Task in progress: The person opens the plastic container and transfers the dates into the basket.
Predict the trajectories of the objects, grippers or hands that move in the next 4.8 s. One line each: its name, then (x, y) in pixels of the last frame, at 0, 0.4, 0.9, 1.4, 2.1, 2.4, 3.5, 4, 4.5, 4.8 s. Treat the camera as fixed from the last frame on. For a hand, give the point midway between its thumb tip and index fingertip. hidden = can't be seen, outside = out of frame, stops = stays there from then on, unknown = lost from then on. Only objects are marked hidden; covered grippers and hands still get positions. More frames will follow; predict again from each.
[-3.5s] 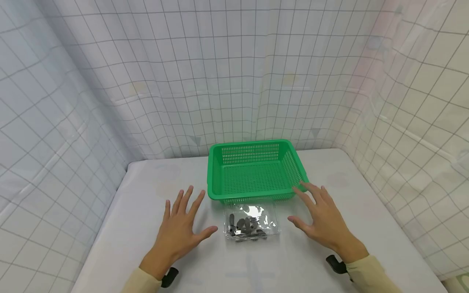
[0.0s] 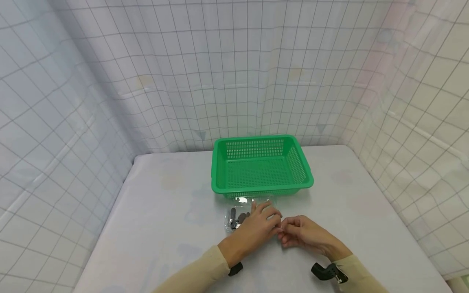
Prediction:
clear plastic clamshell container: (251, 216) (251, 216) (251, 216) (253, 217) (251, 220) (252, 218) (252, 222) (252, 223) (244, 225) (241, 226)
left hand: (272, 228) (272, 226) (272, 220) (254, 222) (236, 222) (236, 223) (220, 198) (215, 200) (205, 203) (204, 208)
right hand: (272, 231) (271, 230) (271, 231) (273, 232) (271, 234) (270, 221) (271, 218) (269, 221) (262, 222) (261, 223)

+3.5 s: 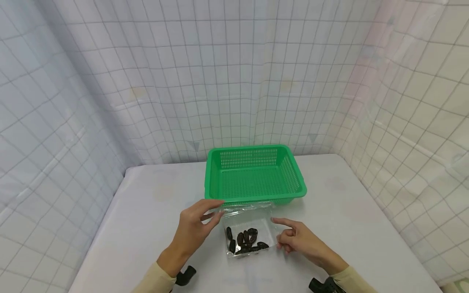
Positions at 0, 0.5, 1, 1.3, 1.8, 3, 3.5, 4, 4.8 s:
clear plastic clamshell container: (248, 233) (248, 233) (240, 236) (237, 237) (237, 239) (239, 239) (241, 235) stops
dark brown date: (253, 232) (253, 232) (253, 232) (253, 232) (253, 232) (246, 240) (249, 233) (254, 217) (271, 172)
left hand: (215, 209) (210, 210) (199, 214) (199, 220) (204, 221) (213, 238) (214, 235) stops
right hand: (267, 227) (265, 231) (258, 232) (257, 233) (247, 236) (238, 243) (241, 235) (246, 219) (263, 175)

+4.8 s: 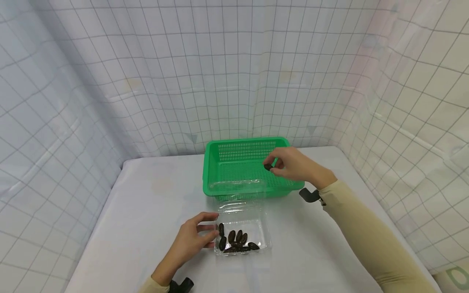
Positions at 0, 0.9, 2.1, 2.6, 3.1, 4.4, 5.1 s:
dark brown date: (268, 167) (266, 179) stops
right hand: (261, 169) (257, 164) (260, 174) (243, 207) (230, 231) (228, 237) (228, 236)

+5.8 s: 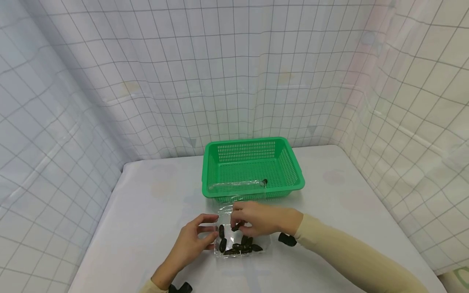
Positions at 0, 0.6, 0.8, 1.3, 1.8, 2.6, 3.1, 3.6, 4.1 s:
dark brown date: (237, 226) (239, 213) (242, 203) (248, 185) (254, 170) (260, 162) (256, 170) stops
right hand: (230, 228) (234, 214) (239, 205) (245, 187) (250, 173) (254, 162) (255, 161) (256, 162) (253, 173)

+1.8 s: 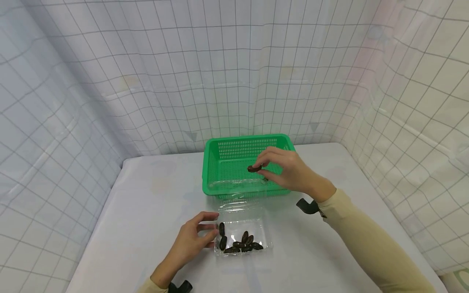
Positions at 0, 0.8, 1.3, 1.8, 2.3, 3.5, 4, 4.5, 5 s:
dark brown date: (254, 168) (261, 160) (257, 168) stops
right hand: (250, 171) (255, 160) (256, 158) (257, 160) (253, 172) (231, 235) (233, 240) (231, 237) (231, 236)

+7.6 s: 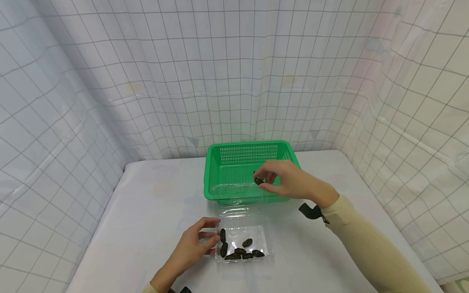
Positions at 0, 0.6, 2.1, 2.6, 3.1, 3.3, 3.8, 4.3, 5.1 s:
dark brown date: (259, 181) (268, 167) (266, 181) stops
right hand: (251, 184) (259, 170) (263, 169) (259, 176) (245, 196) (238, 208) (227, 229) (221, 238) (220, 248)

